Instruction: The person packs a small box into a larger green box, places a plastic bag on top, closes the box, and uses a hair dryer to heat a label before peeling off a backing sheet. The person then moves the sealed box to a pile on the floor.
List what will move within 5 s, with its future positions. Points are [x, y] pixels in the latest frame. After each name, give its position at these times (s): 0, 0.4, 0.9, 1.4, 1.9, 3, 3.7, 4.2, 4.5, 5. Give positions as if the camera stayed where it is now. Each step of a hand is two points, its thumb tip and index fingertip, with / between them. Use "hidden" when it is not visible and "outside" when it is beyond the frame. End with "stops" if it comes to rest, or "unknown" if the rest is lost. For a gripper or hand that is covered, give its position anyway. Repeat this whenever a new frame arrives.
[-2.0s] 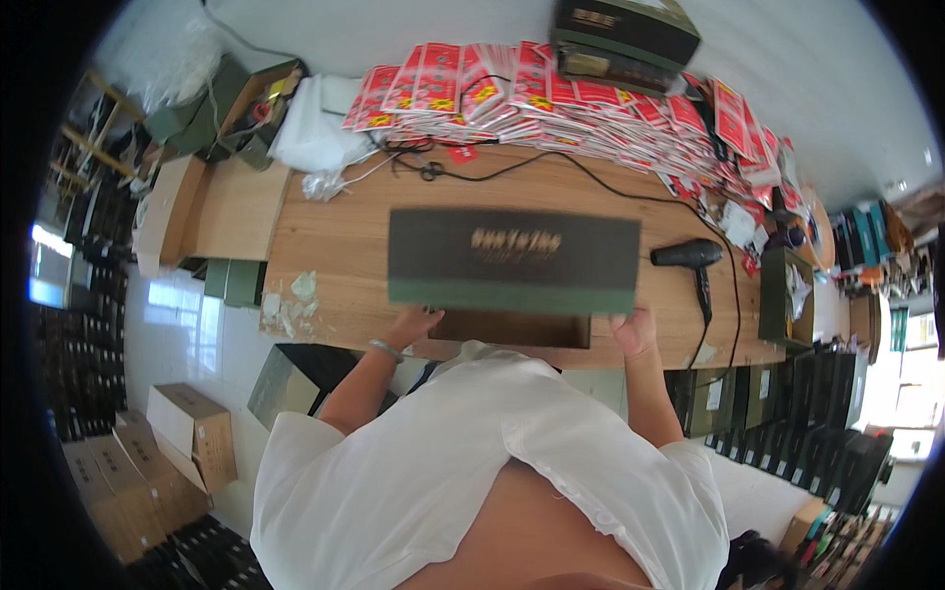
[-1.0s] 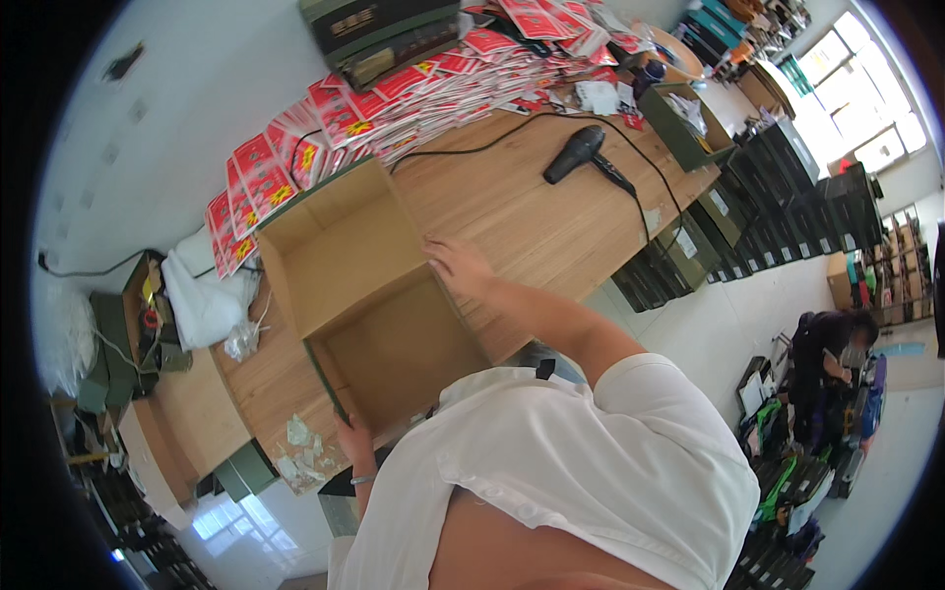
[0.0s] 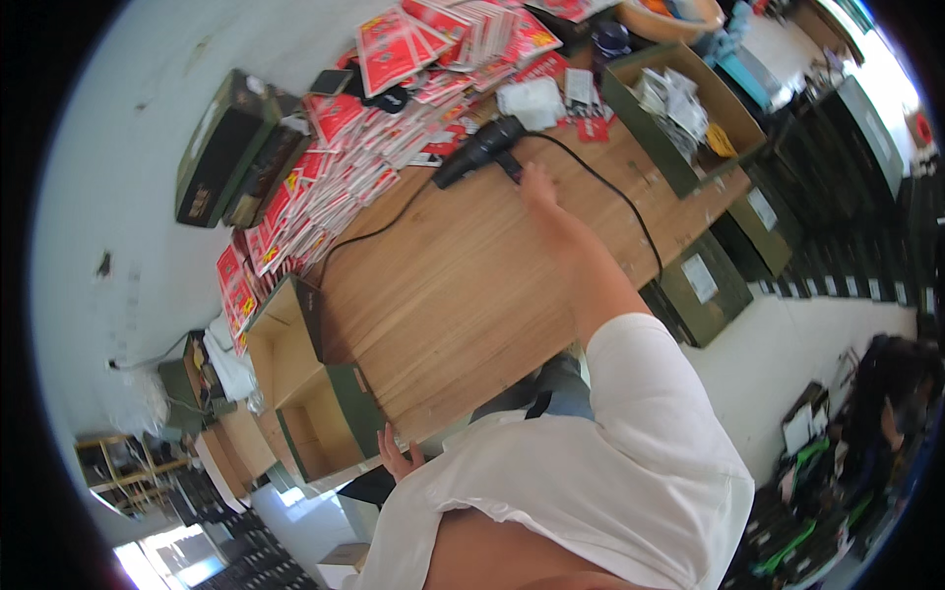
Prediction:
green shoebox with white shipping label: [700, 285] [700, 285] [700, 285] [701, 282] [734, 322] [468, 320] [417, 345] [439, 315] [436, 312] [446, 311]
left hand: [414, 444]/[385, 425] [453, 403]/[439, 378] [624, 354]/[626, 344] [639, 264]/[617, 252] [701, 316]/[686, 314] [395, 341]/[381, 331] [433, 407]/[423, 416] [501, 344]/[527, 352] [459, 353]/[475, 360] [393, 368]/[410, 360]
right hand: [515, 183]/[528, 171] [642, 310]/[657, 301] [691, 366]/[684, 375] [704, 322]/[695, 329] [730, 383]/[716, 384] [532, 332]/[581, 300] [530, 301]/[520, 285] [661, 181]/[655, 174] [637, 220]/[630, 202] [532, 272]/[544, 290]

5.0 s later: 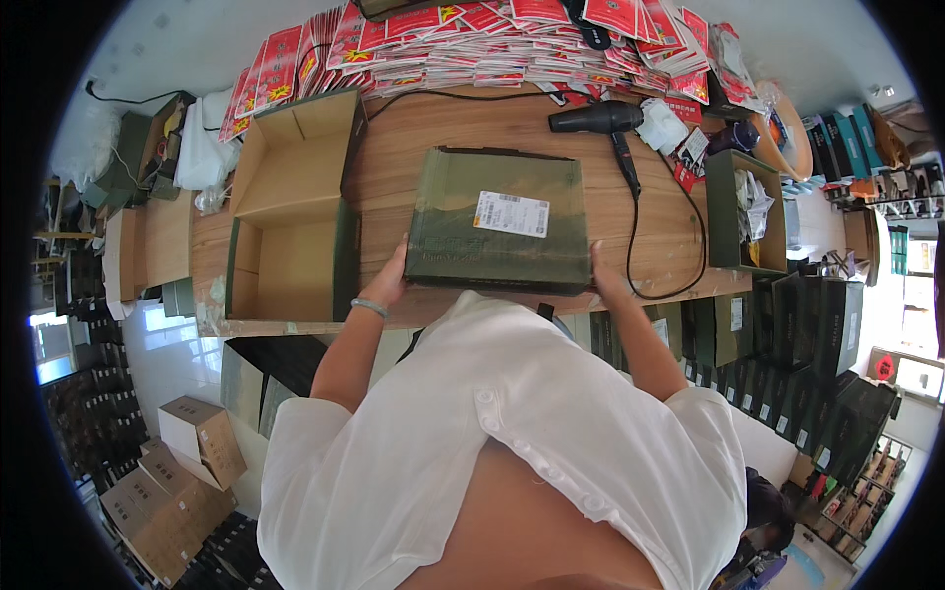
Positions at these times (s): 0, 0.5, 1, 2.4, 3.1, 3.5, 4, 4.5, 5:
green shoebox with white shipping label: [499, 221] [517, 167] [546, 170] stops
tan boot: hidden [467, 247] [467, 245] [524, 244] [528, 216] [550, 160] [506, 180] [459, 232] [459, 232]
white translucent wrapping sheet: hidden hidden hidden [481, 263] [480, 254] [393, 220] [231, 214] [265, 271] [293, 265]
left hand: [408, 240]/[427, 242] [397, 211]/[413, 208] [429, 268]/[426, 251] [432, 210]/[434, 204] [457, 237]/[456, 230] [309, 212]/[314, 198] [137, 305]/[130, 285] [229, 341]/[227, 322] [238, 347]/[240, 332]
right hand: [599, 241]/[580, 260] [564, 231]/[561, 227] [477, 269]/[464, 223] [538, 252]/[538, 212] [550, 210]/[567, 194] [574, 178]/[605, 183] [519, 160]/[547, 155] [362, 191]/[366, 159] [354, 168]/[364, 150]

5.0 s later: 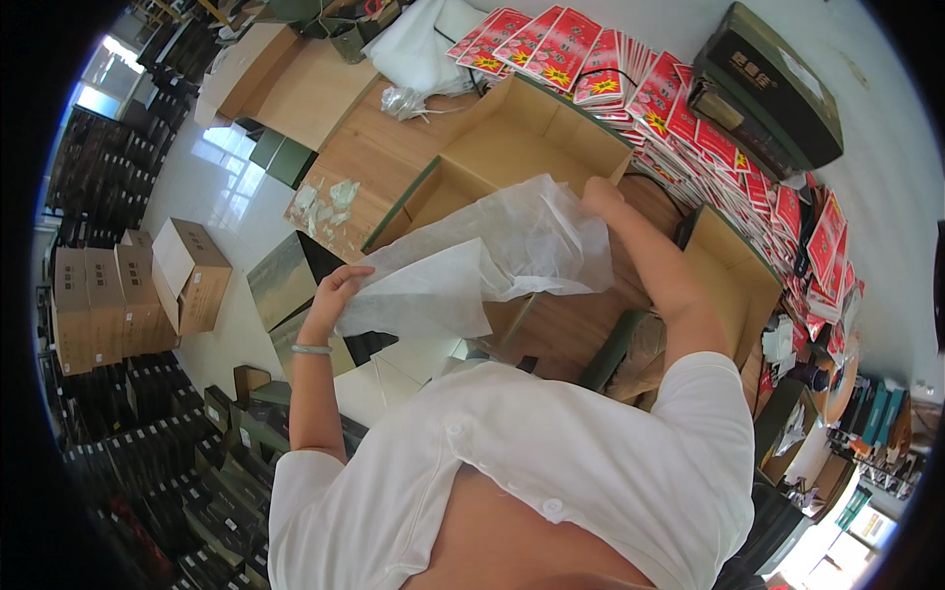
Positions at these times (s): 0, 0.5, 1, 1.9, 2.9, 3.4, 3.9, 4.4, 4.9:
tan boot: [644, 358] [644, 358] [644, 358] [644, 358] [644, 358] [644, 358] [644, 358] [665, 360] [667, 340]
white translucent wrapping sheet: [480, 258] [486, 253] [501, 195] [499, 206] [501, 212] [499, 213] [499, 213] [497, 177] [497, 177]
left hand: [358, 288]/[369, 274] [365, 298]/[366, 271] [397, 263]/[400, 233] [430, 274]/[426, 231] [417, 261]/[461, 234] [417, 261]/[464, 232] [415, 234]/[456, 227] [431, 276]/[439, 258] [444, 281]/[443, 259]
right hand: [575, 205]/[590, 195] [586, 197]/[589, 183] [597, 66]/[588, 50] [461, 248]/[466, 212] [480, 291]/[522, 253] [478, 287]/[525, 253] [461, 313]/[502, 264] [619, 352]/[666, 382] [626, 363]/[674, 374]

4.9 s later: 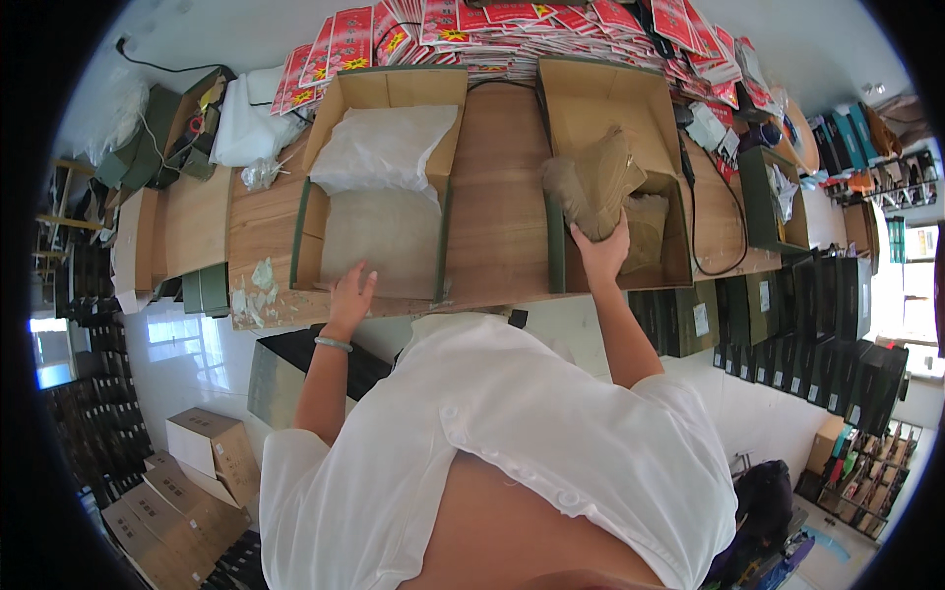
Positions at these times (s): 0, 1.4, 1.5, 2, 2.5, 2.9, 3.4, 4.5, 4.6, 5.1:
tan boot: [594, 184] [375, 222] [375, 222] [369, 237] [361, 251] [363, 247] [360, 258] stops
tan boot: [642, 232] [642, 232] [642, 232] [642, 232] [642, 232] [642, 232] [618, 217] [622, 202] [614, 195] [371, 211]
left hand: [375, 276]/[365, 261] [334, 251]/[344, 236] [329, 247]/[349, 238] [324, 238]/[348, 247] [324, 252]/[331, 248] [358, 279]/[361, 264] [356, 276]/[358, 270] [358, 261]/[352, 264] [362, 260]/[357, 264] [369, 265]/[364, 264]
right hand: [574, 229]/[624, 207] [391, 269]/[398, 202] [385, 268]/[397, 202] [372, 274]/[386, 213] [369, 286]/[365, 238] [376, 275]/[372, 244] [615, 225]/[646, 224] [656, 207]/[661, 207] [651, 202]/[665, 199] [414, 198]/[441, 189]

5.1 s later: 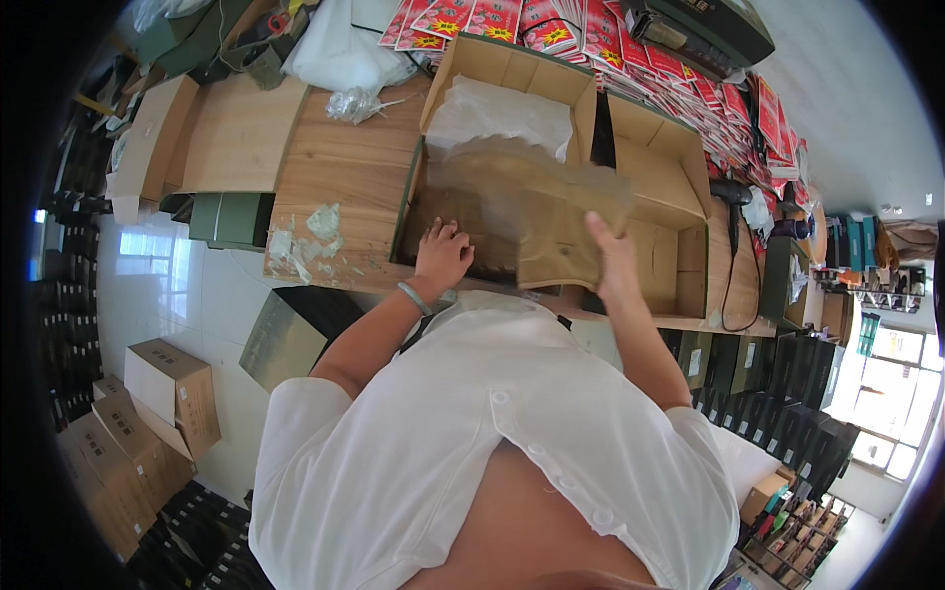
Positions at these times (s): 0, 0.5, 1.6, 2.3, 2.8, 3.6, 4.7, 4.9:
tan boot: [543, 209] [496, 205] [504, 203] [502, 198] [502, 198] hidden hidden hidden
white translucent wrapping sheet: [502, 118] [502, 118] [520, 133] [521, 129] [523, 136] [500, 213] [503, 216] [508, 220]
left hand: [470, 250]/[462, 246] [466, 259]/[462, 254] [507, 248]/[510, 211] [508, 249]/[512, 213] [512, 242]/[515, 214] [414, 222]/[407, 186] [422, 257]/[411, 251] [392, 249]/[383, 244]
right hand: [595, 216]/[601, 211] [526, 209]/[538, 214] [559, 178]/[569, 181] [571, 170]/[580, 165] [558, 132]/[565, 126] [542, 299]/[528, 271] [536, 248]/[541, 255] [588, 168]/[587, 176]

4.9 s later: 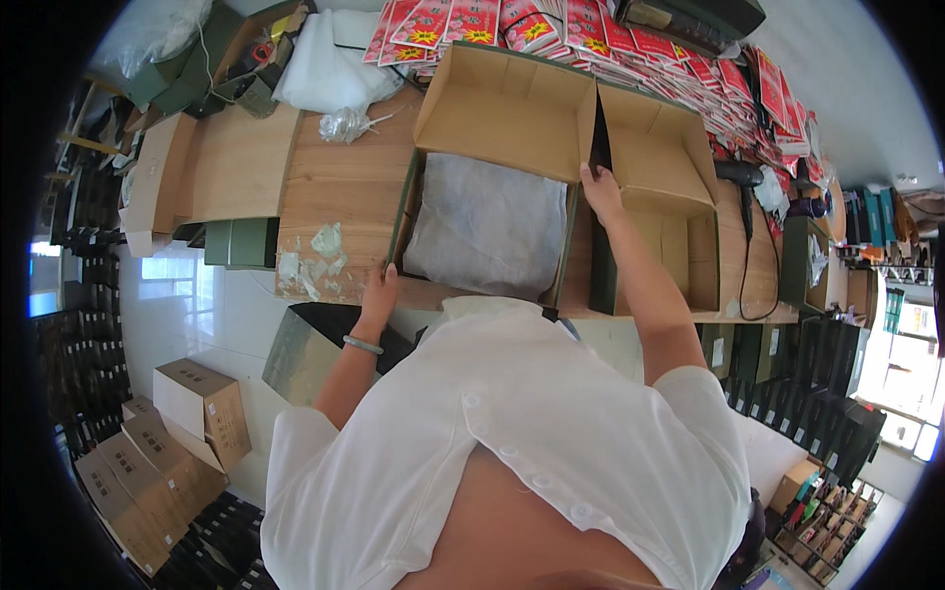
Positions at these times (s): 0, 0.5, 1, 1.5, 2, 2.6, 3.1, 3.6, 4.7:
plain green shoebox: [495, 174] [488, 199] [483, 206] [442, 199] [428, 205] stops
green shoebox with white shipping label: [657, 201] [657, 201] [657, 201] [657, 201] [650, 207] [646, 205] [643, 230] [643, 218] [676, 179]
left hand: [392, 265]/[384, 260] [367, 251]/[390, 261] [413, 234]/[402, 225] [359, 202]/[357, 212] [469, 278]/[469, 262] [578, 294]/[554, 279] [554, 234]/[545, 234] [568, 225]/[555, 231] [680, 244]/[679, 180]
right hand: [581, 164]/[583, 171] [581, 165]/[580, 150] [553, 231]/[575, 234] [499, 254]/[507, 254] [675, 205]/[675, 208] [694, 183]/[688, 185] [719, 262]/[712, 260] [709, 280]/[693, 271] [724, 200]/[733, 193]

